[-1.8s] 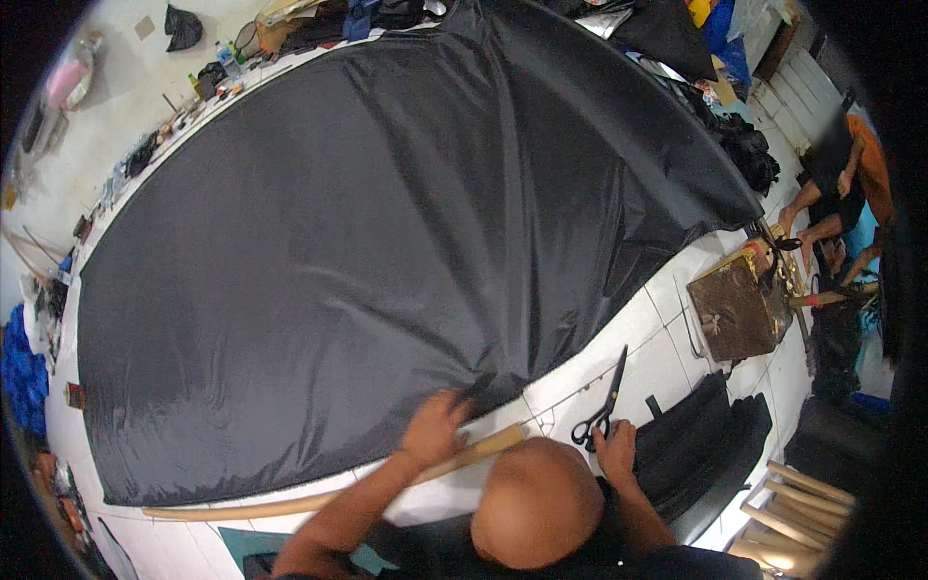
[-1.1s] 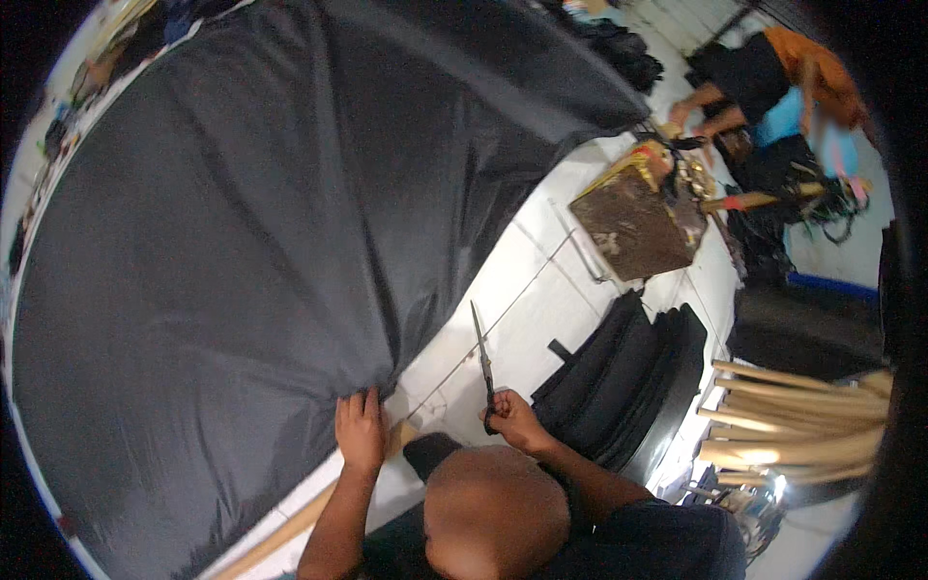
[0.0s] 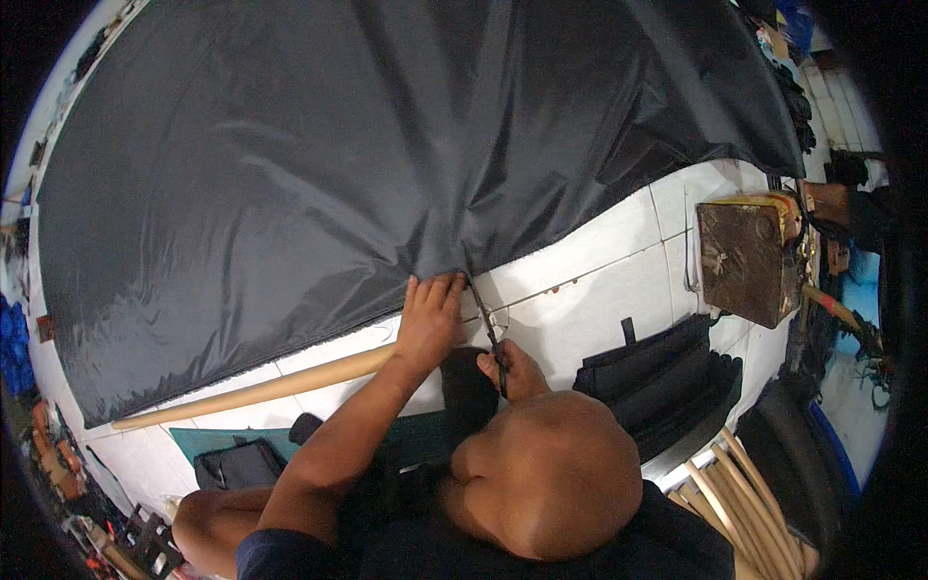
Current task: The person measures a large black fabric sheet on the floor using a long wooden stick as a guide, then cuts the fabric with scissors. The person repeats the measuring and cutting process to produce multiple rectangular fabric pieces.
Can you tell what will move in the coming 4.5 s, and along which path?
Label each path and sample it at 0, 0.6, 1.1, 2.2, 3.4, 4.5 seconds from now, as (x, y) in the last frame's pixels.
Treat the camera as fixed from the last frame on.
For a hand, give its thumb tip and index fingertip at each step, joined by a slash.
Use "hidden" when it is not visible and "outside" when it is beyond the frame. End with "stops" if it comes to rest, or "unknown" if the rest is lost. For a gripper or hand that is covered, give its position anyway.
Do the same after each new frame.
black-handled scissors: (490, 331) (483, 305) (480, 297) (469, 268) (438, 186) (369, 25)
large black fabric sheet: (420, 152) (403, 144) (402, 134) (386, 116) (376, 77) (387, 105)
left hand: (453, 313)/(459, 275) (458, 320)/(462, 276) (458, 321)/(461, 278) (459, 321)/(462, 281) (489, 320)/(474, 274) (481, 331)/(487, 284)
right hand: (479, 357)/(496, 363) (477, 338)/(491, 346) (470, 339)/(491, 337) (462, 303)/(484, 318) (429, 212)/(455, 235) (354, 34)/(374, 64)

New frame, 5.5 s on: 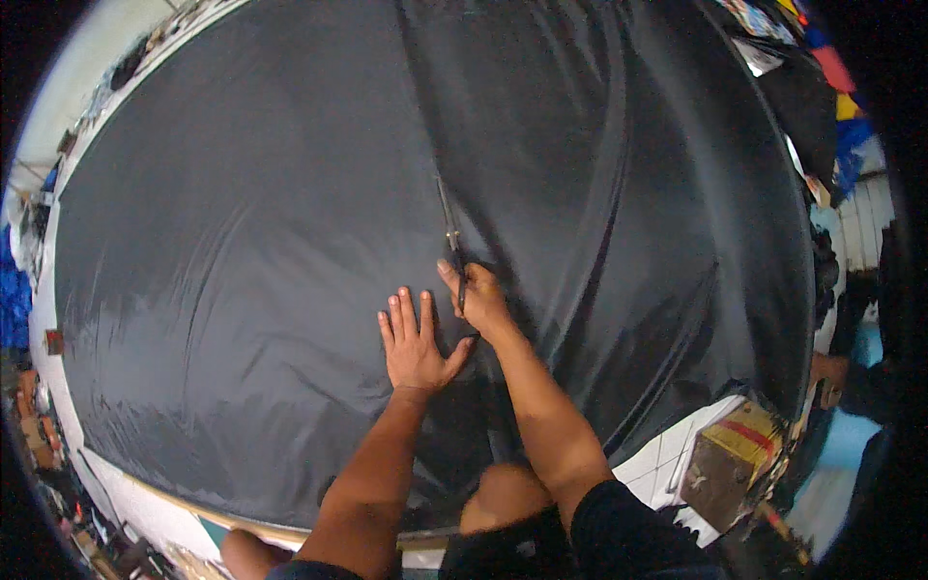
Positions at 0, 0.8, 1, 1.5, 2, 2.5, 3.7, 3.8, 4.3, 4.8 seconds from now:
black-handled scissors: (452, 241) (418, 81) (416, 51) (404, 50) (398, 1) outside (588, 252) (584, 247) (603, 218) (596, 503)
large black fabric sheet: (450, 246) (439, 239) (431, 233) (433, 180) (431, 186) (421, 159) (613, 188) stops
left hand: (466, 340)/(421, 292) (469, 363)/(423, 316) (472, 366)/(424, 318) (385, 82)/(360, 63) (398, 99)/(372, 76) (409, 114)/(383, 92) (413, 100)/(383, 79) (414, 100)/(384, 78) (365, 204)/(354, 161) (324, 485)/(319, 473)
right hand: (439, 264)/(455, 290) (404, 122)/(427, 149) (398, 88)/(423, 112) (399, 91)/(417, 116) (396, 42)/(410, 68) outside (570, 279)/(600, 273) (568, 277)/(599, 273) (553, 259)/(583, 259) (555, 495)/(567, 494)

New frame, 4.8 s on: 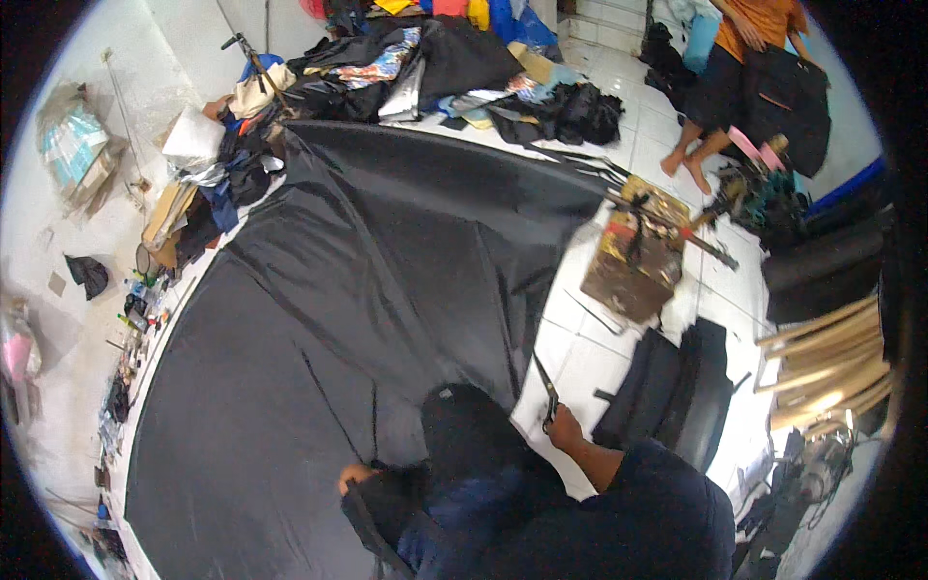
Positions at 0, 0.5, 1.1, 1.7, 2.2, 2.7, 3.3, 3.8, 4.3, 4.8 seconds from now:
black-handled scissors: (550, 391) (563, 413) (554, 415) stops
large black fabric sheet: (420, 239) (420, 239) (420, 239) (420, 239) (477, 282) (402, 226) (392, 190) (402, 192) (440, 207) (396, 219)
left hand: (400, 531)/(397, 530) (337, 579)/(334, 573) (352, 554)/(339, 552) (405, 540)/(373, 536) (408, 540)/(377, 533) (369, 488)/(372, 488) (353, 149)/(396, 156) (292, 125)/(313, 137) (258, 111)/(278, 110) (201, 187)/(220, 196)
right hand: (544, 419)/(557, 411) (554, 413)/(564, 409) (394, 470)/(369, 456) (476, 475)/(457, 456) (494, 404)/(493, 388) (521, 219)/(524, 238) (489, 113)/(496, 122) (339, 56)/(390, 30) (270, 129)/(294, 123) (241, 267)/(285, 288)

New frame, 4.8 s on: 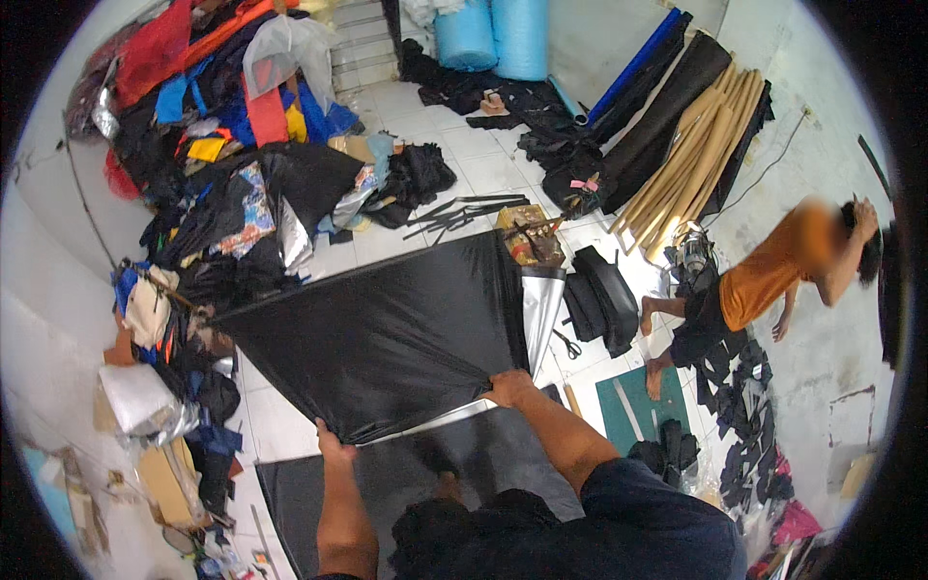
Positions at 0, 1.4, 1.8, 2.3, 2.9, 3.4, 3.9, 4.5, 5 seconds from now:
large black fabric sheet: (399, 333) (424, 456) (369, 488) (341, 470) (382, 470) (381, 509) (352, 515) (374, 558) (400, 546)
left hand: (317, 418)/(334, 410) (328, 519)/(342, 504) (300, 528)/(308, 518) (282, 516)/(294, 509) (305, 523)/(319, 513) (334, 562)/(339, 552) (260, 548)/(266, 535) outside outside
right hand: (478, 396)/(493, 385) (519, 498)/(526, 484) (495, 520)/(497, 501) (473, 513)/(474, 499) (495, 534)/(503, 519) (519, 562)/(525, 551) (534, 554)/(541, 551) (538, 575)/(545, 565) (552, 578)/(561, 564)

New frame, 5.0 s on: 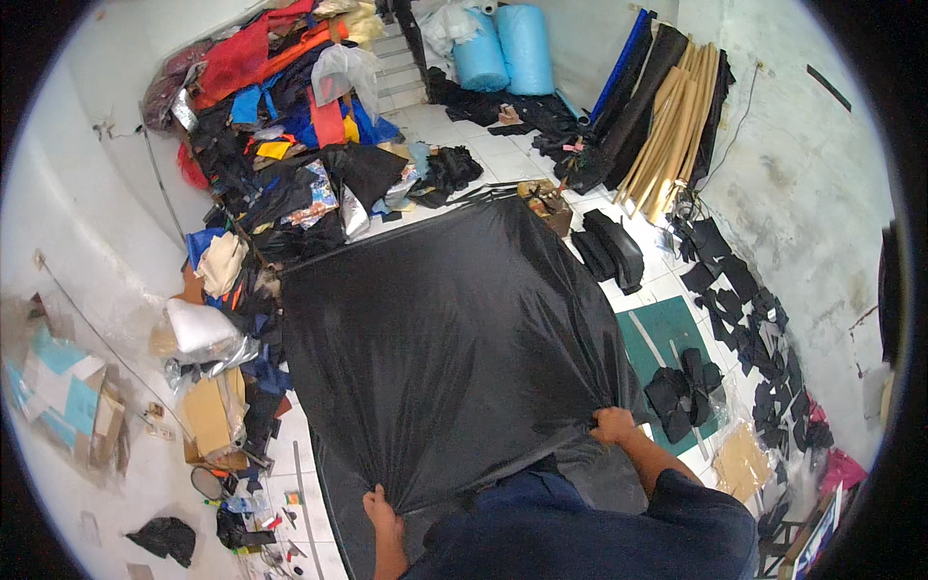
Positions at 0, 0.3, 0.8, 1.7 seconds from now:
large black fabric sheet: (450, 348) (442, 351) (457, 366) (506, 485)
left hand: (379, 487)/(378, 493) (385, 464)/(385, 471) (369, 466)/(369, 461) outside
right hand: (591, 433)/(598, 422) (587, 405)/(597, 393) (591, 408)/(604, 400) (651, 554)/(657, 537)

